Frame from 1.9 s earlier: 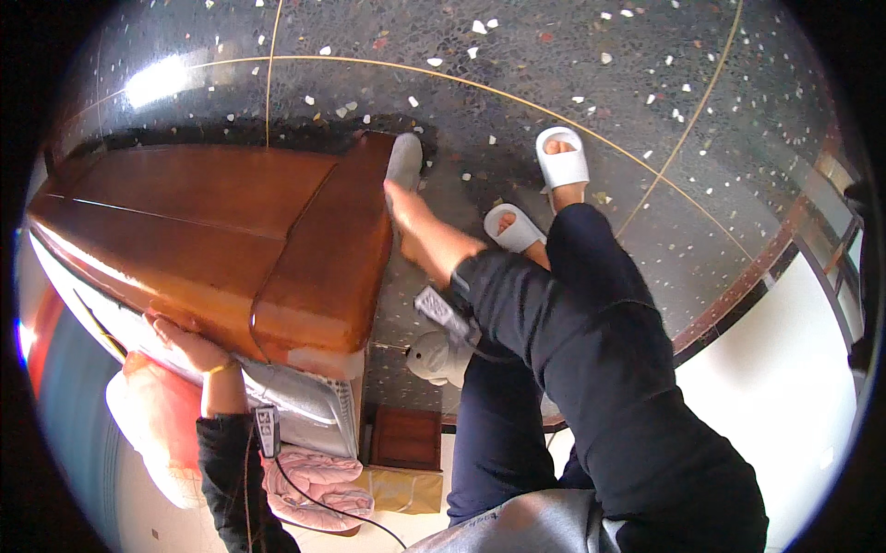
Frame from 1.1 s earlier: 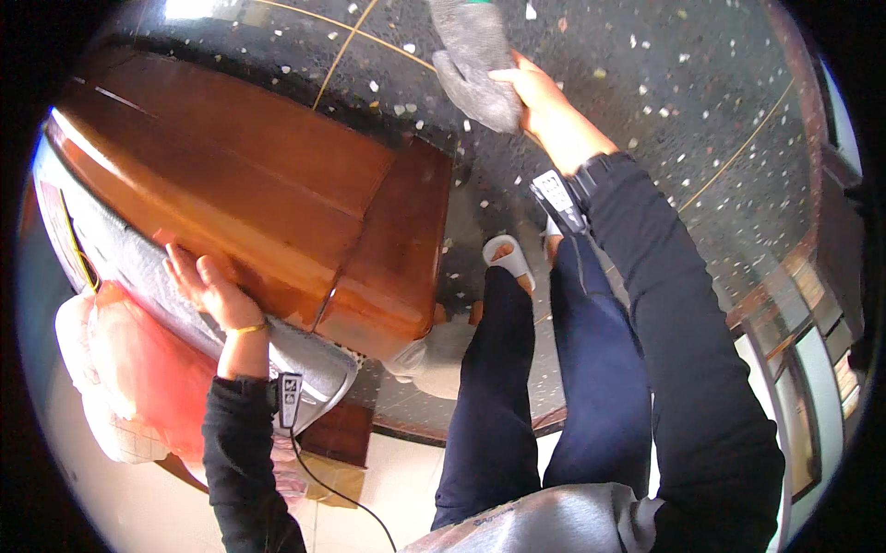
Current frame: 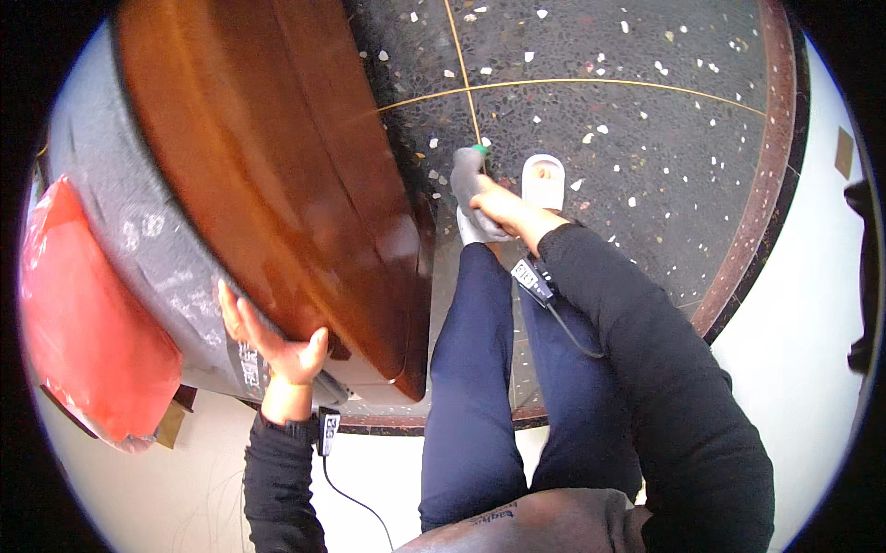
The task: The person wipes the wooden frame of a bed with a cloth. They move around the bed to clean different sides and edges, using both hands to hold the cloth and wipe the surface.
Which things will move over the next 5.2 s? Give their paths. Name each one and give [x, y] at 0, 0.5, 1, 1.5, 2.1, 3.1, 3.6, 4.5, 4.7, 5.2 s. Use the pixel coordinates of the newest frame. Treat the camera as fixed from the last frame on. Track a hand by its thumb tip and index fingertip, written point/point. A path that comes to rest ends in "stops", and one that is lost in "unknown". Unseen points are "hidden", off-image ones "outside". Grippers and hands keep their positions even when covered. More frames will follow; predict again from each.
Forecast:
grey and green cloth: [469, 180] [431, 191] [461, 176] [710, 187] hidden hidden hidden hidden hidden hidden
left hand: [327, 328]/[238, 299] [307, 354]/[218, 328] [327, 336]/[244, 307] [326, 294]/[273, 256] [236, 358]/[228, 350] unknown
right hand: [470, 201]/[469, 187] [427, 221]/[425, 221] [484, 197]/[480, 187] [759, 272]/[705, 193] unknown

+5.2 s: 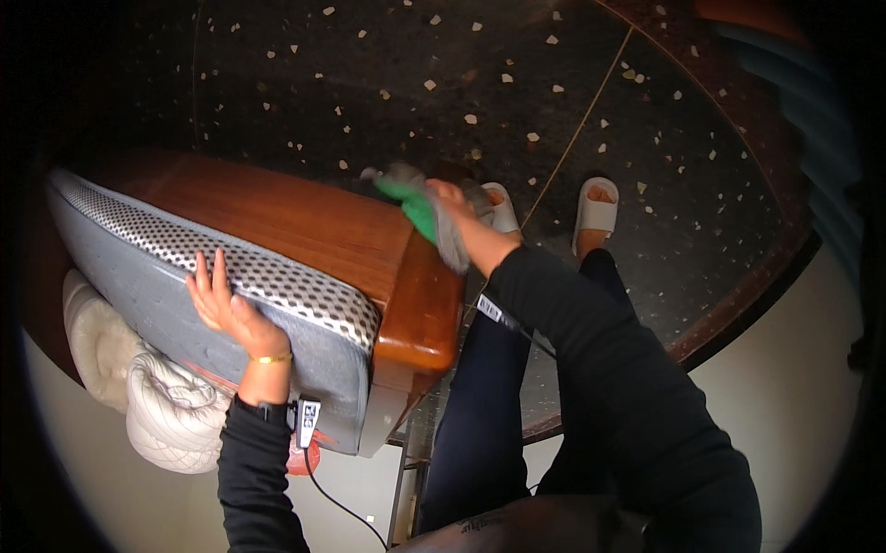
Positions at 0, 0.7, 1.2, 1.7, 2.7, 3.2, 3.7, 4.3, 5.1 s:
grey and green cloth: [426, 210] [493, 243] [472, 314] [430, 252] [388, 300] [571, 256] [590, 225] [384, 290] [523, 223]
grey quilted mattress: [208, 318] [208, 318] [208, 318] [208, 318] [208, 318] [208, 332] [184, 332] [191, 338] [192, 326]
left hand: [237, 300]/[218, 249] [247, 301]/[227, 252] [257, 277]/[236, 242] [257, 273]/[239, 238] [270, 263]/[258, 248] [300, 250]/[295, 242] [364, 375]/[357, 361] [360, 424]/[351, 420] [210, 270]/[163, 231]
right hand: [423, 196]/[424, 181] [468, 217]/[459, 216] [459, 317]/[443, 312] [436, 232]/[460, 212] [401, 311]/[398, 284] [594, 267]/[580, 235] [611, 236]/[620, 174] [399, 358]/[398, 344] [547, 213]/[560, 213]

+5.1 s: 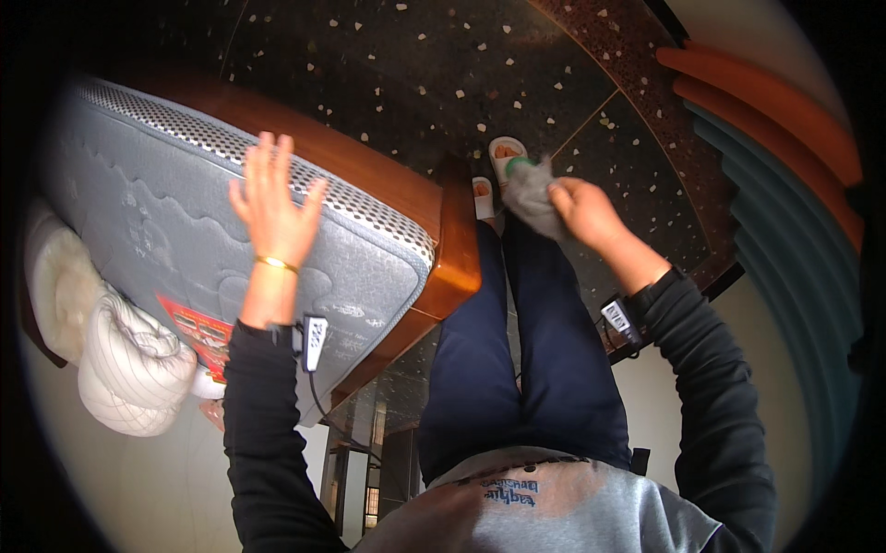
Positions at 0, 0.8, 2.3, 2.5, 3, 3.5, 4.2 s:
grey and green cloth: [533, 195] [427, 182] [465, 215] [456, 209] [430, 192] [225, 99] [308, 119]
left hand: [317, 181]/[288, 137] [269, 165]/[263, 134] [289, 164]/[262, 126] [295, 167]/[265, 130] [297, 169]/[276, 138] [120, 129]/[99, 147] [117, 124]/[103, 140]
right hand: [550, 190]/[550, 194] [428, 190]/[431, 188] [450, 209]/[465, 204] [435, 204]/[454, 197] [422, 204]/[432, 194] [209, 99]/[224, 98] [291, 120]/[297, 123]

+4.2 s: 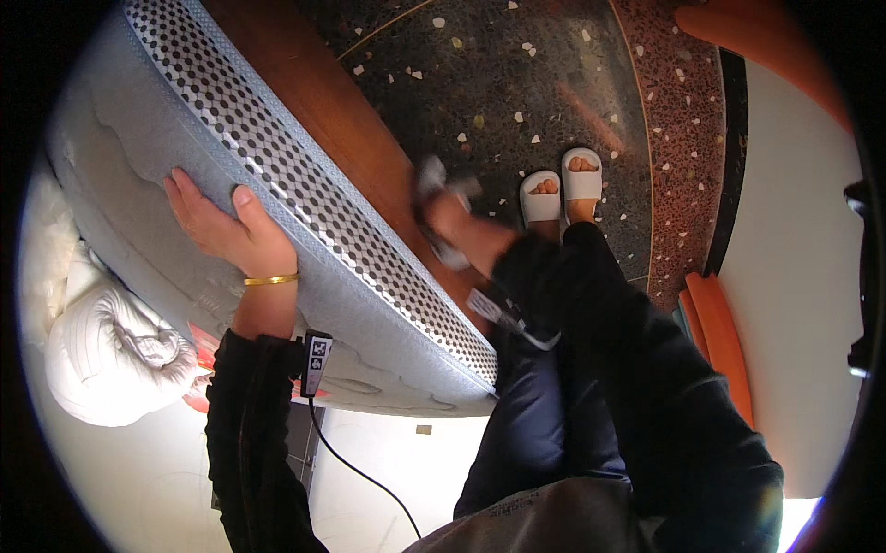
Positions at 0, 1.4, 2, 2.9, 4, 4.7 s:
grey and green cloth: [440, 207] [453, 210] [295, 35] outside [288, 18] hidden
left hand: [243, 188]/[178, 171] [257, 198]/[191, 177] [302, 211]/[241, 191] unknown
right hand: [423, 197]/[423, 196] [436, 216]/[435, 212] [281, 60]/[290, 66] outside [265, 34]/[284, 40] unknown

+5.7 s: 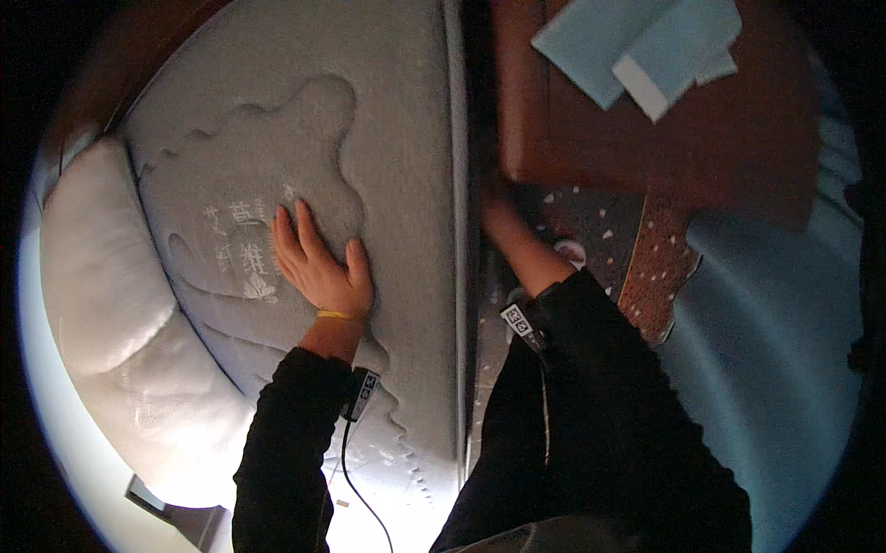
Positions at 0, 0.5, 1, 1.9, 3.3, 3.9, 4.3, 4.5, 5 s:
grey and green cloth: hidden hidden hidden [842, 180] [677, 21] [788, 169] [699, 129] [589, 91] outside
light blue fabric strips: [640, 44] [640, 44] [640, 44] [640, 44] [364, 242] [359, 239] [355, 249] [353, 270] [392, 349]
right hand: [454, 150]/[453, 151] [511, 174]/[513, 174] [472, 262]/[475, 254] [825, 233]/[836, 199] [576, 31]/outside [774, 211]/[787, 182] [657, 170]/[668, 131] [540, 161]/[522, 113] outside

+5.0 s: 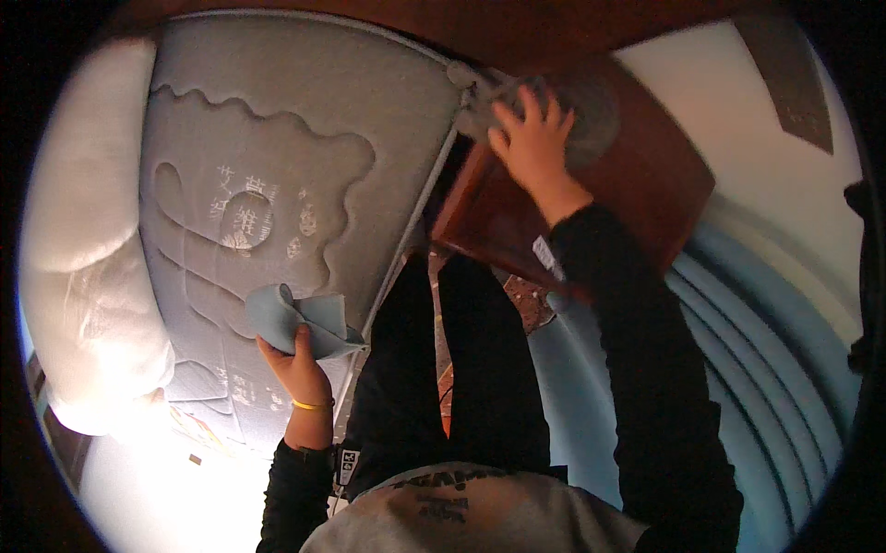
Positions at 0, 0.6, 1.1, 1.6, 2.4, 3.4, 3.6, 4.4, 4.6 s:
grey and green cloth: [543, 108] [568, 130] [631, 121] [708, 237] [646, 202] [696, 212] [694, 216] [537, 207] [529, 180]
light blue fabric strips: [299, 322] [302, 310] [334, 299] [362, 297] [360, 286] [376, 277] [374, 271] [346, 268] [342, 263]
left hand: [303, 326]/[275, 312] [299, 314]/[272, 302] [336, 305]/[306, 286] [369, 304]/[333, 281] [362, 295]/[324, 264] [383, 284]/[341, 253] [390, 283]/[347, 249] [352, 275]/[322, 237] [348, 273]/[319, 236]
right hand: [495, 131]/[498, 107] [549, 154]/[563, 128] [613, 136]/[635, 118] [714, 233]/[716, 231] [631, 187]/[658, 173] [712, 196]/[731, 191] [711, 213]/[724, 211] [502, 230]/[526, 201] [511, 196]/[528, 160]

